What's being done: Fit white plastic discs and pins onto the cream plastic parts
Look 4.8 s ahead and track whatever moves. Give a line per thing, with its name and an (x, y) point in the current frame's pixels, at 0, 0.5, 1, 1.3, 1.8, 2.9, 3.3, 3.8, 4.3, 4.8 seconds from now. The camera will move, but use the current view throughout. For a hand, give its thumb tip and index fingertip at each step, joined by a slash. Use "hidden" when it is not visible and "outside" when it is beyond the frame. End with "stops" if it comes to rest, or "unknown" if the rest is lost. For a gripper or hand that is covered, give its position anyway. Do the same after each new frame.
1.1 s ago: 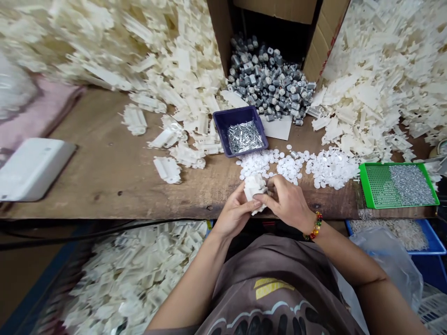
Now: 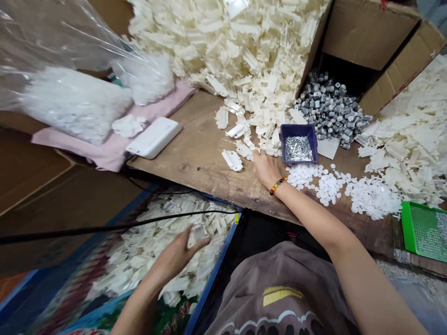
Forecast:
cream plastic part: (233, 160) (233, 160) (242, 165) (291, 190) (305, 207) (305, 211) stops
small metal pin: hidden hidden hidden hidden (298, 148) (312, 199) (313, 199) (312, 201) stops
left hand: (213, 238)/(206, 225) (236, 178)/(236, 155) (247, 167)/(245, 162) (296, 191)/(296, 185) (314, 207)/(311, 202) (314, 211)/(313, 203) stops
right hand: (259, 160)/(256, 158) (255, 161)/(251, 160) (306, 151)/(302, 153) (300, 153)/(296, 153) (300, 149)/(298, 149) (315, 200)/(313, 206) stops

